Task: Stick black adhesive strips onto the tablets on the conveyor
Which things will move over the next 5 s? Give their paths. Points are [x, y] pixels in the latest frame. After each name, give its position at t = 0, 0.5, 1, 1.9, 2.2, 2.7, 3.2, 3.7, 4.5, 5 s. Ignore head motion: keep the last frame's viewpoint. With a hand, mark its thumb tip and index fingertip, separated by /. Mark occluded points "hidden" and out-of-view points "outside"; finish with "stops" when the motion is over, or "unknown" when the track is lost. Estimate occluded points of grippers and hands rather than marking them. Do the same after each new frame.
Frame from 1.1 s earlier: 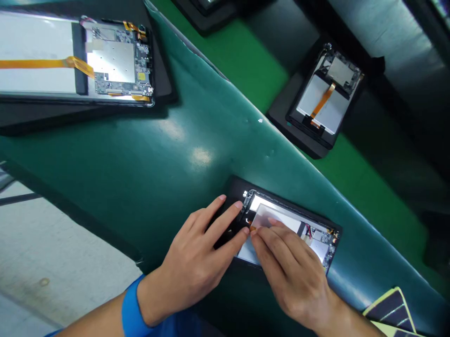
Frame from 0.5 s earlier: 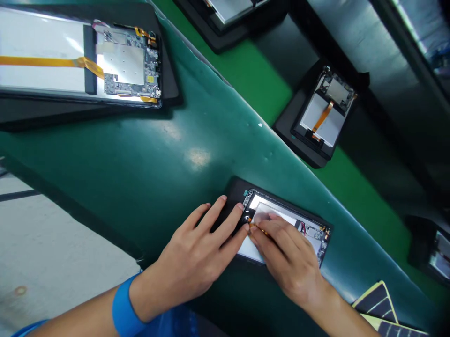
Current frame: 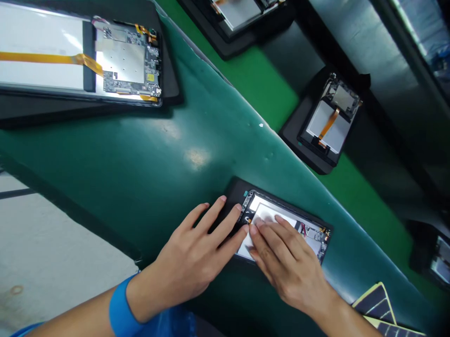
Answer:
open tablet on black foam tray: [283, 231] [281, 231] [284, 236] [285, 236] [285, 236] [275, 241] [281, 233] [276, 237] [280, 250] [293, 258]
left hand: [224, 243]/[245, 228] [229, 216]/[240, 195] [241, 216]/[245, 182] [244, 217]/[245, 181] [243, 217]/[244, 181] [229, 238]/[241, 225] [239, 250]/[251, 226] [239, 250]/[250, 227] [172, 306]/[241, 238] [168, 275]/[245, 214]
right hand: [255, 249]/[251, 231] [257, 246]/[251, 229] [259, 248]/[250, 228] [261, 248]/[249, 229] [260, 247]/[247, 231] [279, 236]/[279, 224] [261, 228]/[265, 238] [284, 225]/[289, 206] [283, 240]/[280, 222] [211, 323]/[204, 292]

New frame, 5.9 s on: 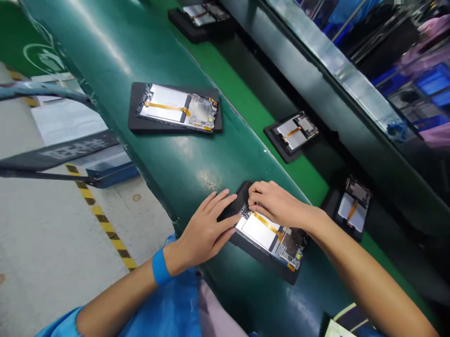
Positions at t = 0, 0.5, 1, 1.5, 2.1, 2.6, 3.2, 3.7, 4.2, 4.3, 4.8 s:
open tablet on black foam tray: [271, 234] [271, 235] [271, 234] [274, 228] [278, 226] [280, 226] [300, 116] stops
open tablet on black foam tray: [353, 205] [353, 205] [353, 205] [353, 205] [353, 205] [353, 205] [353, 205] [387, 240] [385, 234] [384, 241] [307, 249]
left hand: [230, 226]/[241, 219] [237, 228]/[248, 217] [242, 230]/[250, 213] [247, 233]/[253, 211] [235, 222]/[243, 203] [231, 226]/[243, 207] [211, 215]/[220, 199] unknown
right hand: [250, 206]/[253, 211] [249, 209]/[253, 212] [249, 209]/[251, 211] [280, 200]/[277, 195] [316, 279]/[321, 261] [302, 253]/[296, 238] [293, 153]/[290, 150] [402, 253]/[400, 253] [383, 239]/[370, 242] [373, 241]/[363, 255] [247, 309]/[238, 303]

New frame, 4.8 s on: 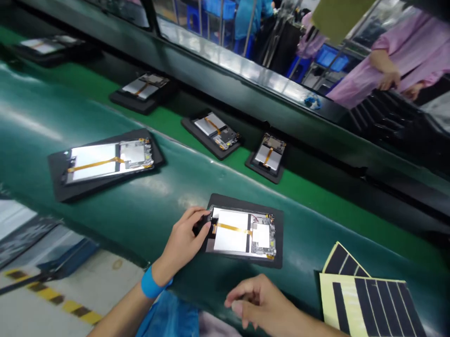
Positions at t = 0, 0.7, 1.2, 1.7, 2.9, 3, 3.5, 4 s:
left hand: [207, 221]/[211, 215] [203, 228]/[209, 225] [209, 231]/[208, 233] [203, 236]/[208, 231] [209, 246]/[215, 233] stops
right hand: [229, 310]/[226, 310] [222, 242]/[219, 228] [221, 244]/[218, 228] [220, 245]/[218, 229] stops

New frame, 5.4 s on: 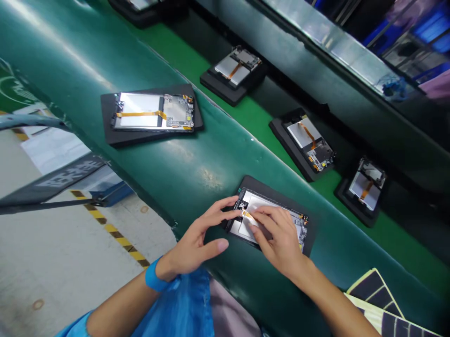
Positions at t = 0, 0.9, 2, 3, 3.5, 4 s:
small black adhesive strip: hidden [234, 213] [229, 217] [242, 219] [243, 216] [241, 209]
left hand: [228, 243]/[240, 213] [240, 263]/[235, 202] [218, 271]/[237, 197] [246, 271]/[250, 203] [229, 231]/[234, 216] [236, 237]/[243, 217]
right hand: [254, 225]/[249, 215] [229, 214]/[230, 220] [233, 215]/[232, 222] [248, 215]/[245, 225] [247, 216]/[251, 222] [244, 209]/[245, 211]

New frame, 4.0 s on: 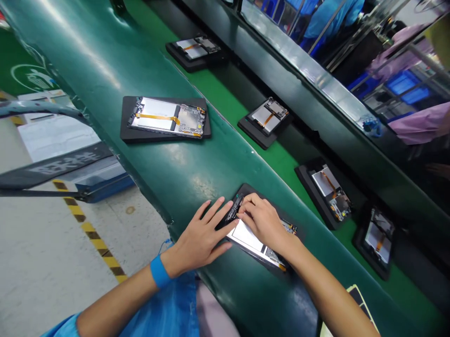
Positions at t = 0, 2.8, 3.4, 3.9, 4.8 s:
open tablet on black foam tray: [378, 236] [444, 306] [289, 264] [284, 259] [277, 248]
right hand: [240, 214]/[240, 216] [420, 310]/[399, 306] [273, 291]/[257, 298] [262, 260]/[257, 250] [246, 249]/[247, 232]

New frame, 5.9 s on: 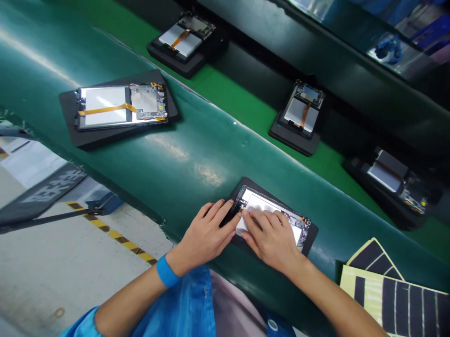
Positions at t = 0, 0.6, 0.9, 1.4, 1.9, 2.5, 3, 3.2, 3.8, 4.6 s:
open tablet on black foam tray: [273, 222] [271, 221] [271, 222] [272, 222] [267, 221] [261, 221] stops
long black adhesive strip: hidden hidden hidden hidden hidden [390, 304] [385, 305] [383, 304] [388, 318] outside
left hand: [232, 228]/[242, 214] [231, 227]/[239, 213] [230, 227]/[239, 212] [230, 228]/[239, 213] [228, 224]/[239, 212] [344, 323]/[353, 295] [341, 312]/[348, 282] [339, 310]/[348, 281] [340, 308]/[349, 282] outside/[415, 288]
right hand: [242, 233]/[242, 212] [243, 232]/[241, 211] [242, 233]/[240, 212] [245, 234]/[241, 215] [246, 236]/[245, 218] [382, 287]/[370, 276] [368, 280]/[357, 272] [367, 276]/[359, 274] [411, 332]/[404, 330] outside

